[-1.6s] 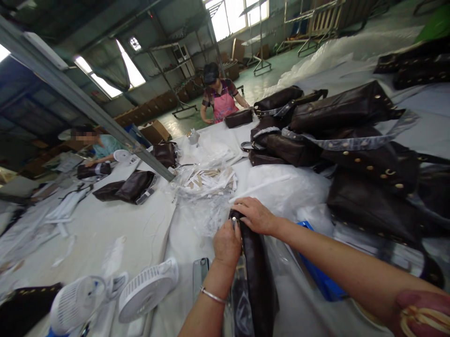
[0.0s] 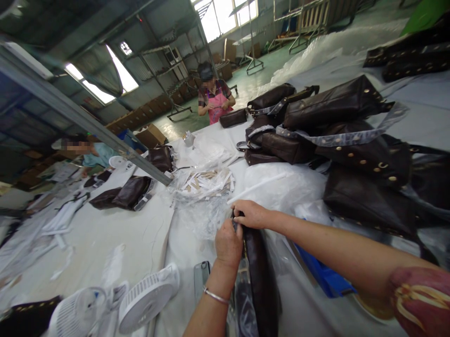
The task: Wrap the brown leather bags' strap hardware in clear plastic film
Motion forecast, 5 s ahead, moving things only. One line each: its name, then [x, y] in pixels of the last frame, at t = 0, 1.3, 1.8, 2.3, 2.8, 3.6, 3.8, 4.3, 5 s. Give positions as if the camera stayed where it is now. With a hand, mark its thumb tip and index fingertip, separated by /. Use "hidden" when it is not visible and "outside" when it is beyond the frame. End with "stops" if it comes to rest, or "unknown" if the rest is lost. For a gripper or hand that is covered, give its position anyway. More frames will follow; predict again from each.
brown leather bag with studded strap: [259, 283] [257, 274] [257, 276] [256, 274] [253, 277] [252, 274] [256, 255] [250, 242] [253, 244]
left hand: [237, 223]/[235, 226] [235, 220]/[233, 222] [237, 222]/[235, 222] [238, 222]/[236, 220] [237, 220]/[235, 218] [237, 223]/[234, 219] [236, 226]/[234, 221] [240, 230]/[235, 225] [241, 234]/[237, 228]
right hand: [236, 220]/[238, 220] [236, 209]/[234, 210] [236, 218]/[231, 215] [237, 214]/[233, 216] [235, 216]/[233, 217] [238, 218]/[238, 219] [237, 218]/[236, 222] [237, 218]/[240, 223] [236, 221]/[239, 226]

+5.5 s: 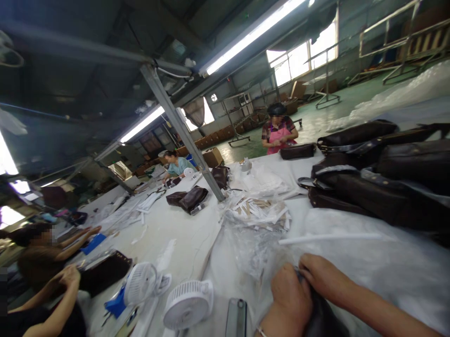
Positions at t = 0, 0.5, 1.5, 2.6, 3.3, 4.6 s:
brown leather bag with studded strap: [322, 318] outside outside outside outside outside
left hand: [299, 278]/[295, 272] [301, 271]/[297, 272] [294, 289]/[289, 297] [300, 315]/[302, 336] outside outside
right hand: [300, 266]/[301, 272] [303, 266]/[301, 266] [311, 271]/[293, 259] [293, 271]/[284, 280] [297, 260]/[287, 258] [253, 269]/[243, 273]

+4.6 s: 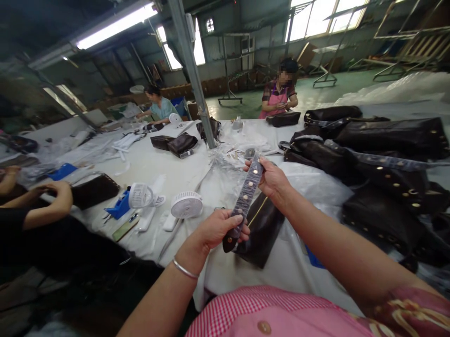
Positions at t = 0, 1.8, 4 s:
brown leather bag with studded strap: [262, 227] [258, 222] [294, 216]
right hand: [259, 159]/[253, 159] [252, 178]/[246, 179] [267, 244]/[260, 242]

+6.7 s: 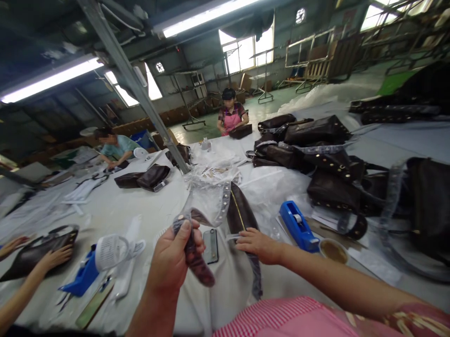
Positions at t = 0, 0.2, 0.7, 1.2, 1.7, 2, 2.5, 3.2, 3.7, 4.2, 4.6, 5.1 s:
left hand: [190, 222]/[195, 225] [194, 216]/[198, 221] [224, 243]/[232, 245] [228, 252]/[229, 253] [236, 262]/[234, 266] [237, 261]/[235, 274] [236, 262]/[238, 268] [228, 256]/[230, 262] [236, 268]/[240, 270] [235, 268]/[237, 275] [233, 267]/[237, 275] [238, 265]/[239, 273]

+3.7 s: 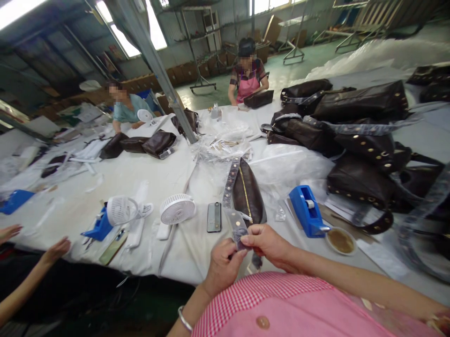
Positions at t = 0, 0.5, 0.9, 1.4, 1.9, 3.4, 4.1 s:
left hand: [244, 250]/[247, 252] [243, 250]/[243, 256] [241, 250]/[243, 256] [246, 248]/[246, 254] [239, 223]/[239, 233] [241, 191]/[242, 201] [243, 193]/[243, 195]
right hand: [241, 239]/[252, 244] [243, 247]/[250, 251] [241, 251]/[249, 256] [248, 241]/[254, 250] [244, 240]/[256, 244] [245, 200]/[252, 203] [242, 185]/[248, 191]

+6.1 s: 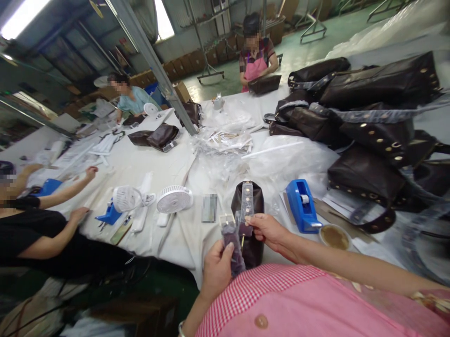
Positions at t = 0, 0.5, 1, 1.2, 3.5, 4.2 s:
brown leather bag with studded strap: [248, 225] [245, 217] [239, 216] [238, 215] [261, 208] [251, 208]
left hand: [232, 243]/[235, 247] [241, 236]/[238, 234] [248, 234]/[249, 236] [246, 234]/[248, 235] [256, 219]/[254, 232] [249, 219]/[250, 233]
right hand: [245, 217]/[251, 223] [244, 226]/[251, 229] [246, 223]/[256, 230] [250, 225]/[256, 228] [326, 210]/[324, 210] [281, 192]/[279, 192]

